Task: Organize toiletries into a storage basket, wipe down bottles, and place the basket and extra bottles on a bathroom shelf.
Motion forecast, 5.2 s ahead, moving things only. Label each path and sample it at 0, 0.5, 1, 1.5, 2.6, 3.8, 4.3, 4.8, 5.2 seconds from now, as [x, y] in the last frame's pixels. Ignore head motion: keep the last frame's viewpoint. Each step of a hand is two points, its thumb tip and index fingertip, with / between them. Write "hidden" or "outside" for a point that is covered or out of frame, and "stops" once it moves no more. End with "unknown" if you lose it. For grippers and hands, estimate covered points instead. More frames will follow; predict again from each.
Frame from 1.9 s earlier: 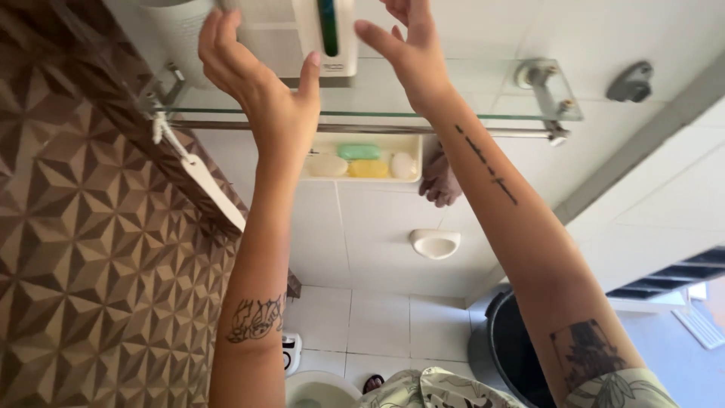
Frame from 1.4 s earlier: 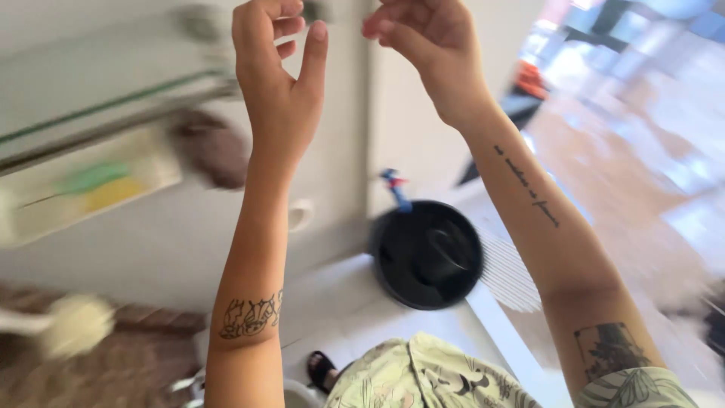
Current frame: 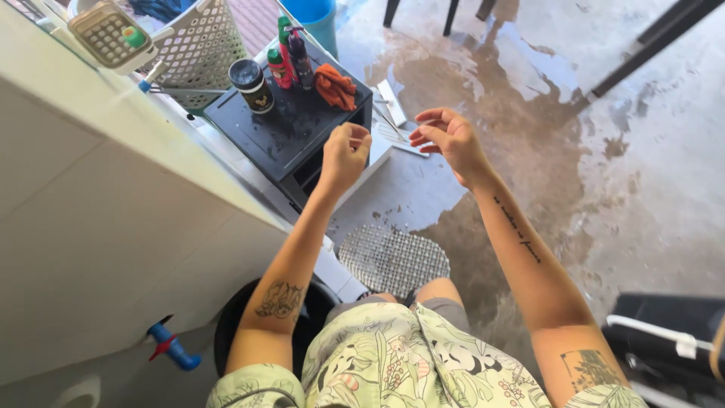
purple pump bottle: [300, 60] [300, 60] [300, 60] [300, 60] [381, 126] [422, 103] [418, 98] [432, 102] [424, 88]
orange cloth: [335, 86] [335, 86] [335, 86] [392, 144] [407, 124] [435, 138] [426, 130] [440, 124] [434, 120]
left hand: [370, 137]/[365, 135] [411, 142]/[408, 142] [430, 113]/[428, 120] [431, 108]/[421, 115] [403, 109]/[378, 116] [436, 96]/[411, 93] [428, 87]/[408, 87] [452, 108]/[422, 76] [442, 88]/[414, 81]
right hand: [424, 128]/[419, 120] [476, 114]/[465, 109] [481, 97]/[471, 98] [462, 90]/[455, 91] [421, 58]/[408, 49] [428, 72]/[428, 67] [426, 72]/[429, 64] [434, 77]/[434, 69] [439, 58]/[443, 50]

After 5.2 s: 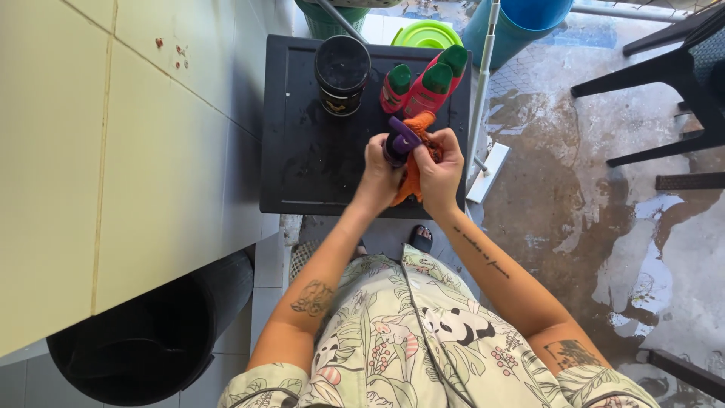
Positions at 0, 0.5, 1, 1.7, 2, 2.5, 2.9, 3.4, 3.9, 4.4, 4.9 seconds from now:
purple pump bottle: [398, 147] [398, 132] [412, 172] [369, 141] [373, 160] [361, 147] [352, 125] [369, 127] [359, 133] [343, 204] [394, 329]
orange cloth: [415, 164] [429, 178] [437, 169] [388, 157] [385, 135] [382, 133] [378, 152] [403, 196] [396, 197] [430, 195] [430, 195]
left hand: [405, 165]/[389, 136] [408, 152]/[385, 123] [413, 191]/[410, 148] [340, 133]/[372, 142] [354, 130]/[363, 117] [360, 120]/[349, 100] [353, 107]/[345, 98] [405, 133]/[365, 113] [390, 132]/[355, 114] [359, 214]/[322, 220] outside/[383, 376]
right hand: [415, 146]/[424, 145] [445, 164]/[450, 158] [421, 132]/[437, 141] [379, 176]/[372, 157] [385, 156]/[383, 126] [377, 150]/[380, 108] [377, 139]/[382, 111] [398, 118]/[369, 151] [394, 127]/[393, 148] [373, 243]/[344, 209] [431, 368]/[406, 350]

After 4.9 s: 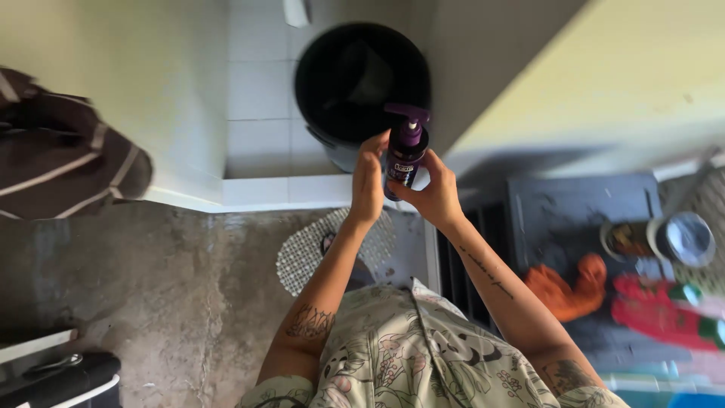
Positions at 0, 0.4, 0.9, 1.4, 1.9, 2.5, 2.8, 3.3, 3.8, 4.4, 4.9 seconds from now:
purple pump bottle: [404, 156] [319, 172] [323, 159] [322, 131] [301, 32] outside outside outside outside outside outside
left hand: [366, 153]/[390, 130] [276, 178]/[308, 164] [279, 151]/[317, 158] [283, 133]/[312, 130] [261, 45]/[293, 35] outside outside outside outside outside outside
right hand: [393, 185]/[408, 156] [309, 196]/[324, 170] [307, 179]/[332, 157] [311, 149]/[328, 126] [297, 54]/[307, 26] outside outside outside outside outside outside

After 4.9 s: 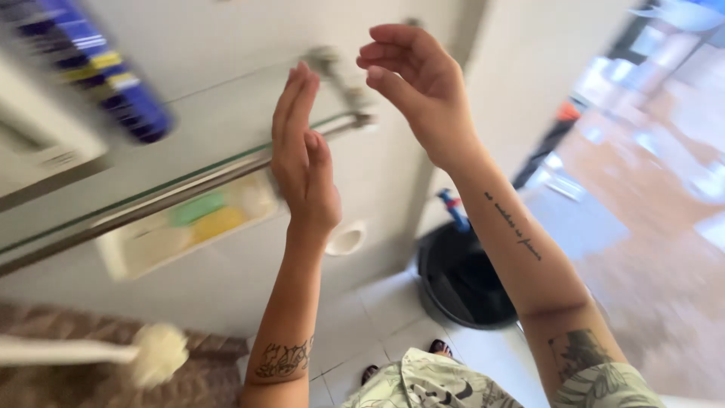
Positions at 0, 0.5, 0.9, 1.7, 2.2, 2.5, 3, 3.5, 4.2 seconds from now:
small pink bottle with green cap: hidden hidden outside outside outside outside outside [628, 19] outside
left hand: [310, 133]/[314, 82] [518, 147]/[531, 138] [550, 178]/[567, 183] [527, 134]/[543, 147] [537, 135]/[552, 143] [536, 141]/[539, 140] [476, 83]/[475, 46] [512, 117]/[486, 105] [555, 72]/[558, 82]
right hand: [374, 75]/[377, 35] [616, 164]/[612, 146] [659, 218]/[653, 204] [608, 164]/[603, 154] [610, 144]/[600, 135] [614, 147]/[602, 140] [584, 120]/[572, 116] [553, 121]/[545, 101] [615, 69]/[609, 60]

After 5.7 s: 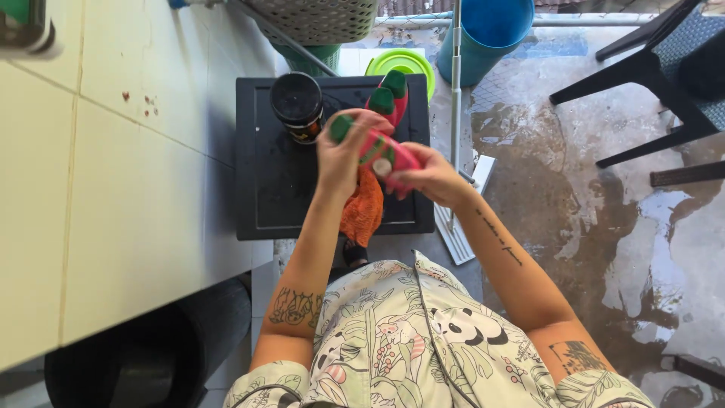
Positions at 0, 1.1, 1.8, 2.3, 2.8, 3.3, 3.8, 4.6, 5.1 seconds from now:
small pink bottle with green cap: [379, 153] [469, 99] [466, 95] [483, 107] [460, 133] [458, 130] [504, 97] [408, 135] [444, 118]
left hand: [371, 119]/[374, 117] [344, 141]/[381, 134] [407, 135]/[408, 106] [450, 168]/[436, 107] [410, 135]/[377, 92] [437, 167]/[414, 127] [392, 150]/[410, 145] [334, 141]/[363, 136] [343, 140]/[375, 138]
right hand: [394, 176]/[387, 157] [478, 84]/[477, 62] [501, 70]/[470, 75] [500, 84]/[454, 93] [477, 111]/[451, 118] [474, 117]/[458, 124] [496, 101]/[487, 94] [404, 144]/[427, 125] [452, 110]/[462, 100]

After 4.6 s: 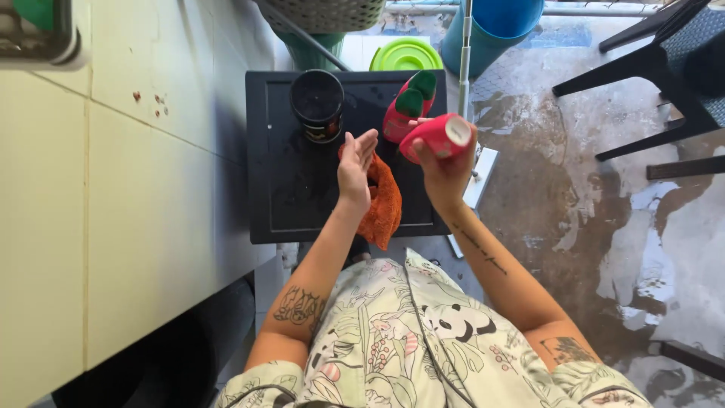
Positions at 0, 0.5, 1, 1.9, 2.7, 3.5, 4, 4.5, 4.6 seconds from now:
small pink bottle with green cap: [436, 138] [466, 121] [460, 137] [674, 336] outside outside outside outside outside
left hand: [346, 138]/[375, 132] [356, 137]/[387, 135] [375, 142]/[412, 148] [612, 270]/[606, 289] outside outside outside outside outside
right hand: [419, 143]/[443, 123] [469, 108]/[479, 97] [484, 117]/[459, 118] [696, 336]/[700, 340] outside outside outside outside outside

